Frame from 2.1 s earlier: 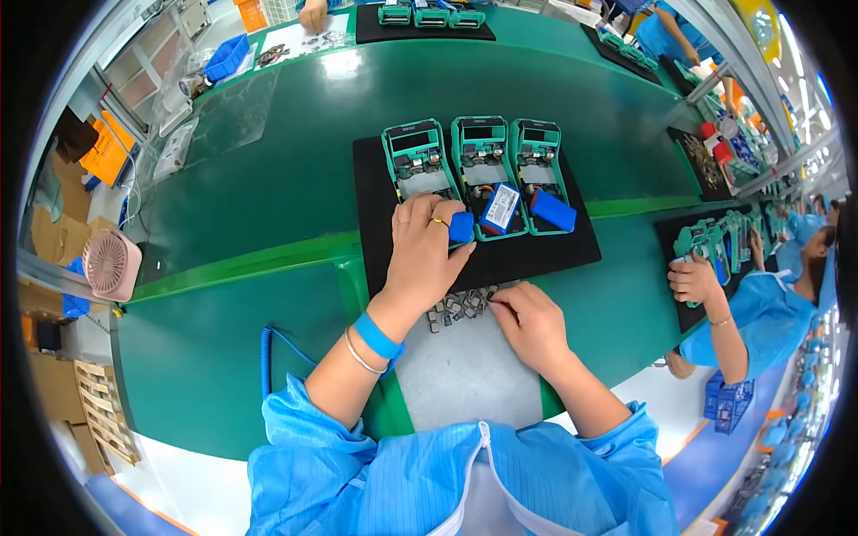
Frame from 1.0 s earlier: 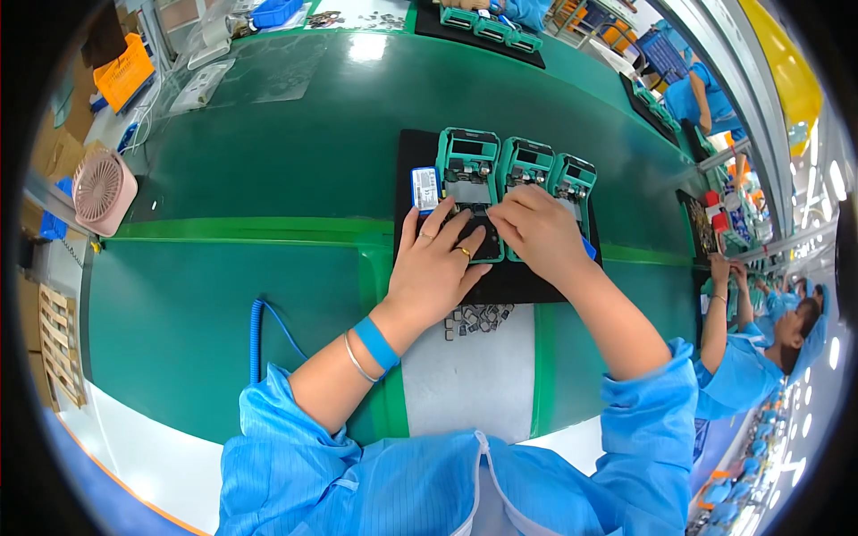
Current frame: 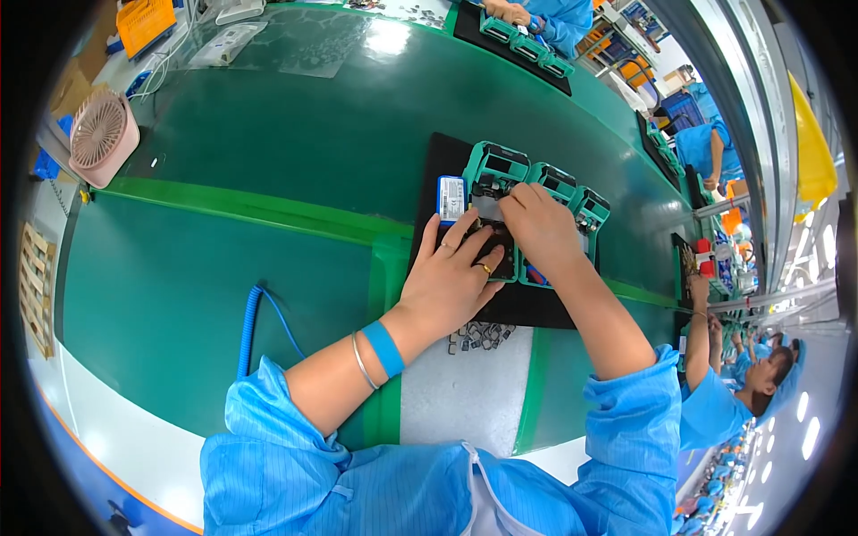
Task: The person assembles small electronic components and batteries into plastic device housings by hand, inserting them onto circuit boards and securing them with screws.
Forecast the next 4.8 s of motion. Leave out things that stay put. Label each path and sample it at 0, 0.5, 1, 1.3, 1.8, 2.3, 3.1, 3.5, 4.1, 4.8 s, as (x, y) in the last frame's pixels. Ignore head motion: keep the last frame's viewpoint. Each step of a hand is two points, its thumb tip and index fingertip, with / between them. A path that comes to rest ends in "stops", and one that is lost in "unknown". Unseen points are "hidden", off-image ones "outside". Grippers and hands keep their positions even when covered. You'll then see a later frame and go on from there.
blue battery pack: (535, 272) (535, 272) (535, 272) (535, 272) (535, 272) (535, 272) (533, 251) (509, 227) stops
left hand: (495, 284)/(498, 252) (493, 285)/(497, 254) (495, 285)/(496, 252) (491, 282)/(498, 249) (492, 275)/(497, 225) (537, 278)/(568, 238) (534, 281)/(543, 243) (524, 293)/(537, 256) (523, 288)/(533, 258) (513, 280)/(529, 245)
right hand: (512, 219)/(513, 213) (515, 214)/(513, 206) (508, 207)/(511, 201) (518, 217)/(524, 212) (505, 340)/(510, 332) (501, 342)/(502, 338) (558, 230)/(561, 229) (550, 234)/(554, 233) (552, 228)/(553, 223) (516, 337)/(520, 332)

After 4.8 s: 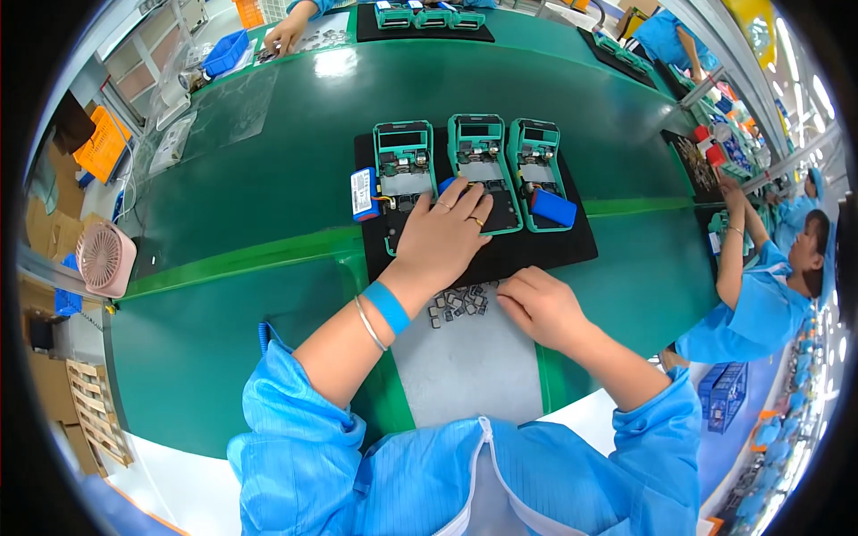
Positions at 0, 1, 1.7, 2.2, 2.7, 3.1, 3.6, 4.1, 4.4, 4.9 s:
black foam tray: (476, 214) (476, 214) (476, 214) (476, 214) (476, 214) (476, 214) (477, 210) (488, 219) (499, 206) (497, 193)
green plastic device housing: (408, 184) (408, 184) (408, 184) (408, 184) (408, 184) (408, 184) (412, 187) (424, 176) (439, 186) (441, 188)
green plastic device housing: (483, 174) (474, 163) (474, 163) (474, 163) (474, 163) (474, 163) (489, 175) (513, 183) (521, 164) (509, 162)
green plastic device housing: (539, 174) (539, 174) (547, 175) (540, 176) (537, 176) (548, 175) (569, 178) (600, 195) (596, 149) (569, 143)
blue battery pack: (363, 193) (363, 193) (363, 193) (363, 193) (363, 193) (363, 193) (366, 193) (366, 173) (389, 198) (396, 209)
blue battery pack: (449, 188) (454, 200) (454, 200) (454, 200) (454, 200) (454, 200) (464, 203) (480, 207) (492, 205) (485, 206)
blue battery pack: (552, 208) (558, 208) (510, 154) (503, 157) (501, 156) (514, 167) (530, 181) (550, 200) (564, 185) (551, 185)
left hand: (482, 238)/(484, 199) (533, 218)/(545, 180) (533, 213)/(531, 173) (536, 217)/(530, 181) (529, 216)/(524, 179) (526, 220)/(526, 179) (331, 238)/(328, 231) (357, 230)/(360, 201) (396, 278)/(399, 234) (350, 249)/(368, 227)
right hand: (502, 293)/(504, 286) (516, 314)/(517, 307) (557, 192)/(556, 185) (550, 183)/(553, 181) (548, 168)/(553, 156) (552, 176)/(554, 170) (581, 239)/(578, 233) (611, 281)/(614, 269) (591, 299)/(610, 280) (413, 280)/(398, 253)

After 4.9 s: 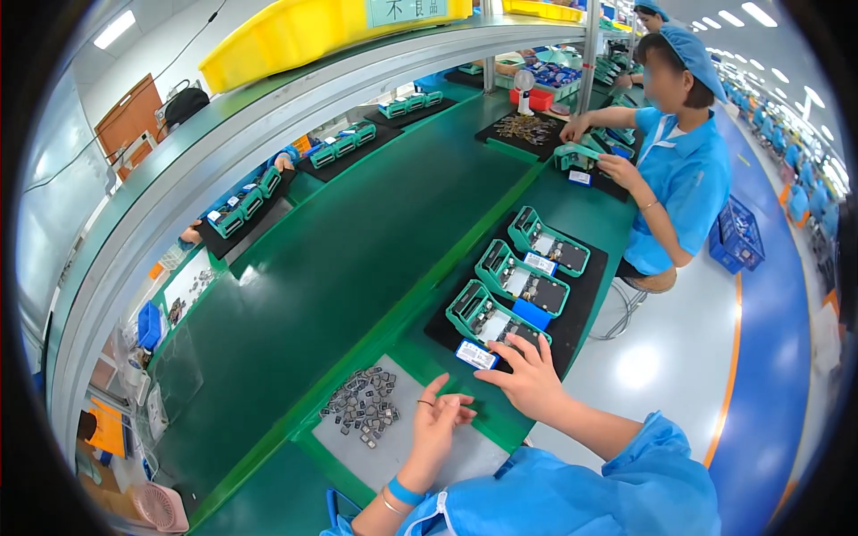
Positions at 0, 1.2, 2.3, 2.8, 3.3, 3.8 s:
green plastic device housing: (495, 323) (485, 301) hidden hidden hidden hidden
green plastic device housing: (521, 279) (502, 280) hidden hidden hidden hidden
green plastic device housing: (547, 243) (518, 263) hidden hidden hidden hidden
blue battery pack: (476, 355) (476, 319) hidden hidden hidden hidden
blue battery pack: (531, 314) (513, 302) hidden hidden hidden hidden
black foam tray: hidden (291, 287) (346, 363) (342, 373) stops
green plastic device housing: hidden (256, 264) (292, 377) (275, 406) (275, 406) (280, 401)
green plastic device housing: hidden (285, 263) (326, 345) (314, 362) stops
green plastic device housing: hidden (314, 263) (356, 325) (343, 338) stops
blue battery pack: hidden (260, 268) (311, 375) (309, 392) (277, 407) (281, 409)
blue battery pack: hidden (288, 271) (348, 350) (336, 369) stops
blue battery pack: hidden (317, 274) (380, 330) (371, 345) stops
left hand: (455, 399)/(445, 377) (459, 436)/(453, 409) (447, 456)/(445, 434) (323, 387)/(297, 368) (282, 404)/(266, 394) (324, 407)/(296, 394)
right hand: (504, 382)/(483, 375) (347, 305)/(358, 292) (427, 349)/(412, 320) (383, 450)/(377, 441) (395, 447)/(391, 446) (395, 443)/(390, 440)

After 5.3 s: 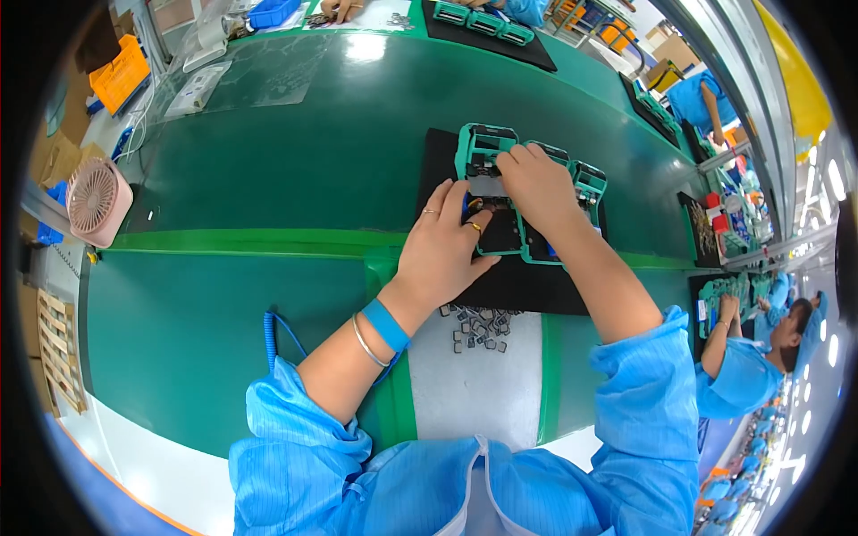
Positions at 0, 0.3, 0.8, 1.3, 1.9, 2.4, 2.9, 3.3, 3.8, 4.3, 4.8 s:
blue battery pack: (463, 204) (454, 197) (444, 207) (434, 217) stops
blue battery pack: (554, 231) (554, 231) (554, 231) (548, 226) hidden hidden hidden hidden (512, 224) (507, 226) (501, 228)
left hand: (489, 258)/(488, 214) (464, 250)/(470, 206) (483, 261)/(493, 202) (556, 250)/(555, 216) (531, 265)/(539, 227) (532, 265)/(536, 227) (529, 264)/(536, 229) (534, 262)/(537, 225) (517, 262)/(525, 227) (561, 255)/(558, 212) (586, 263)/(598, 233)
right hand: (511, 180)/(508, 170) (518, 270)/(525, 267) (505, 350)/(515, 352) (519, 359)/(519, 353) (558, 213)/(563, 213) (551, 208)/(553, 205) (549, 205)/(550, 200) (553, 199)/(555, 192) (511, 337)/(503, 324) (529, 360)/(528, 352) (514, 360)/(518, 356)

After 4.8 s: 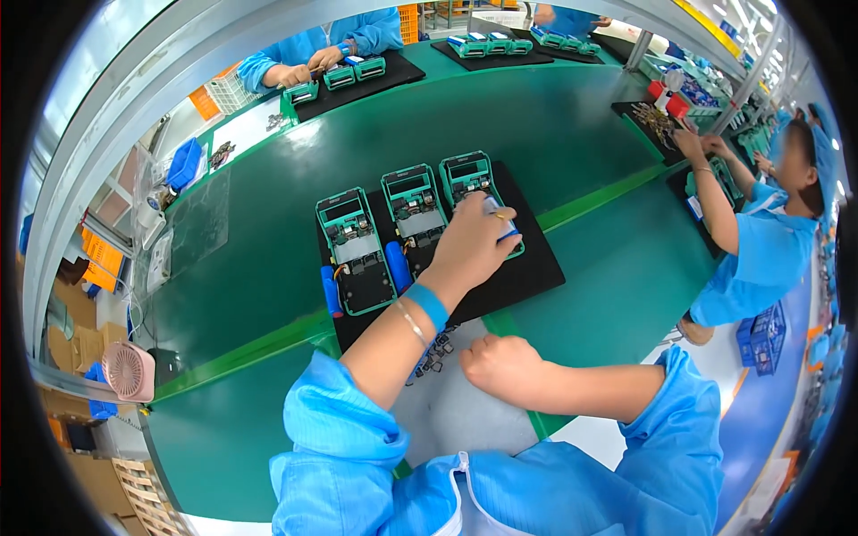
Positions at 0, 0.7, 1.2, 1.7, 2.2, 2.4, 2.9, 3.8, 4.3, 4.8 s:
black foam tray: (440, 255) (440, 255) (440, 255) (440, 255) (440, 255) (440, 255) (440, 255) (440, 260) (519, 271) (656, 324)
green plastic device housing: (355, 249) (355, 249) (355, 249) (355, 249) (355, 249) (355, 249) (355, 249) (345, 250) (423, 250) (585, 302)
green plastic device housing: (418, 221) (418, 221) (418, 221) (418, 221) (418, 221) (418, 221) (418, 221) (419, 224) (513, 240) (671, 294)
green plastic device housing: (477, 201) (479, 208) (479, 208) (481, 206) (476, 204) (475, 204) (482, 207) (516, 210) (601, 236) (724, 284)
blue battery pack: (331, 291) (331, 291) (331, 291) (331, 291) (331, 291) (331, 291) (331, 291) (324, 290) (404, 294) (593, 352)
blue battery pack: (398, 265) (398, 265) (398, 265) (398, 265) (398, 265) (398, 265) (398, 265) (388, 265) (473, 272) (637, 322)
blue battery pack: (503, 224) (460, 221) (461, 220) (460, 221) (459, 223) (459, 222) (460, 222) (486, 242) (575, 265) (711, 309)
left hand: (512, 245)/(510, 211) (491, 253)/(475, 225) (491, 252)/(474, 224) (489, 252)/(474, 222) (489, 254)/(473, 225) (489, 253)/(473, 223) (487, 252)/(471, 220) (315, 313)/(300, 291) (372, 309)/(376, 285) (553, 360)/(546, 324)
right hand: (482, 367)/(485, 362) (498, 209)/(498, 205) (499, 207)/(498, 204) (495, 205)/(494, 202) (500, 223)/(487, 206) (499, 214)/(488, 198) (495, 198)/(499, 190) (534, 261)/(535, 244) (599, 284)/(596, 268) (634, 342)/(657, 320)

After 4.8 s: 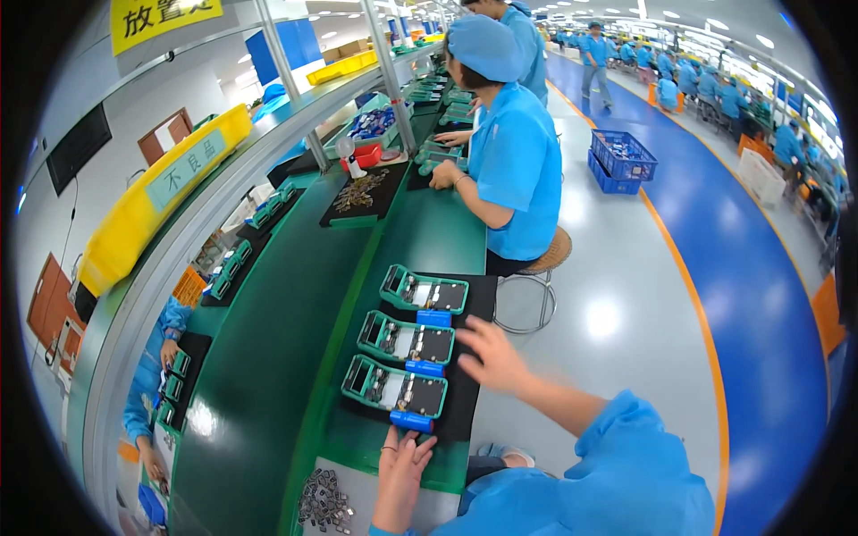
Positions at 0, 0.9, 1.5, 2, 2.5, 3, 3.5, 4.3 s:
black foam tray: (422, 364) (408, 353) (374, 398) (374, 398) (374, 398) (374, 398) (374, 398) hidden
green plastic device housing: (394, 389) (407, 337) (413, 329) (413, 329) (413, 329) hidden hidden hidden
green plastic device housing: (406, 340) (397, 338) (382, 355) (382, 355) (382, 355) hidden hidden hidden
green plastic device housing: (424, 292) (401, 309) (398, 312) (398, 312) (398, 312) hidden hidden hidden
blue battery pack: (412, 421) (424, 375) (427, 386) (427, 386) hidden hidden hidden hidden
blue battery pack: (425, 368) (428, 330) (433, 337) hidden hidden hidden hidden hidden
blue battery pack: (433, 319) (415, 326) (408, 328) (408, 328) (408, 328) hidden hidden hidden
left hand: (410, 441)/(396, 421) (457, 510)/(440, 491) (454, 511)/(448, 497) (462, 518)/(458, 501) (458, 519)/(455, 501) (456, 520)/(453, 503) (457, 519)/(453, 502) (460, 500)/(461, 499)
right hand: (463, 362)/(459, 333) (449, 372)/(434, 341) (351, 476)/(326, 458) (346, 477)/(332, 465) (344, 480)/(331, 471) (345, 481)/(332, 472) (346, 479)/(333, 472) (351, 461)/(339, 456)

